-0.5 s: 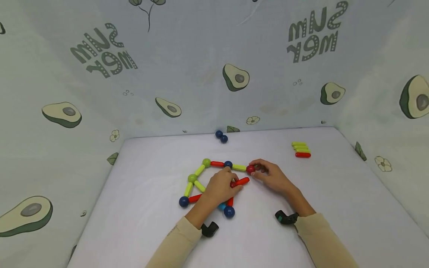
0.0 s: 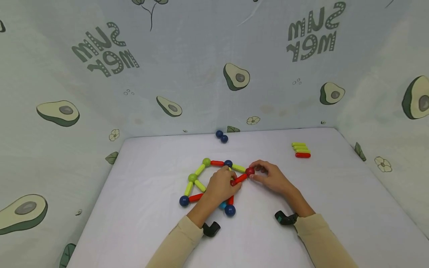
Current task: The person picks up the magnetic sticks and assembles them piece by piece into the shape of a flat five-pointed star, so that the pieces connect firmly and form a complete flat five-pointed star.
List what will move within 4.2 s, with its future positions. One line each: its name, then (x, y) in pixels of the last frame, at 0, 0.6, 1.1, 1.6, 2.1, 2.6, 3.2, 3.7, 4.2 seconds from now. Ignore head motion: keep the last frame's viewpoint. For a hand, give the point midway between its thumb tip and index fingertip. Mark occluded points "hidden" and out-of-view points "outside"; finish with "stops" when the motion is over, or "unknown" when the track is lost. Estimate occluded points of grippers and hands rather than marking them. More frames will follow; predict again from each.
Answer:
red magnetic ball: (250, 172) (249, 176) (248, 198) (236, 211) (231, 214) (227, 218) (223, 216) stops
red magnetic stick: (303, 155) (303, 155) (303, 157) (304, 159) (304, 166) (286, 173) (256, 183) (245, 190) (244, 191)
left hand: (247, 183) (245, 182) (239, 191) (232, 193) (235, 193) (235, 197) stops
right hand: (258, 173) (261, 171) (301, 162) (315, 162) (312, 168) (294, 174) (263, 186) (251, 194) (250, 191)

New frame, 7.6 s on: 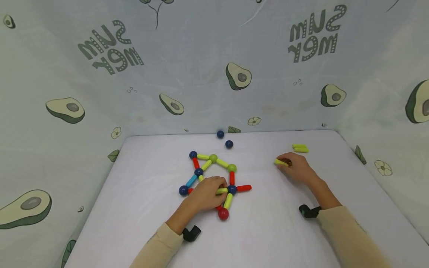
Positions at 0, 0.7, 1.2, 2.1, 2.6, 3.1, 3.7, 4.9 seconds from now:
red magnetic stick: (244, 188) (244, 188) (244, 188) (244, 188) (244, 188) (244, 188) (244, 188) (237, 182)
yellow-green magnetic stick: (282, 163) (252, 168) (243, 170) (236, 168) (236, 168) (236, 168) (236, 168) (235, 171)
dark blue magnetic ball: (229, 144) (229, 144) (229, 144) (229, 144) (233, 147) (251, 159) (248, 170) (247, 176)
left hand: (234, 193) (234, 193) (239, 189) (243, 189) (243, 189) (243, 189) (243, 189) (243, 183)
right hand: (287, 163) (256, 170) (247, 171) (240, 148) (239, 147) (258, 160) (255, 170) (255, 178)

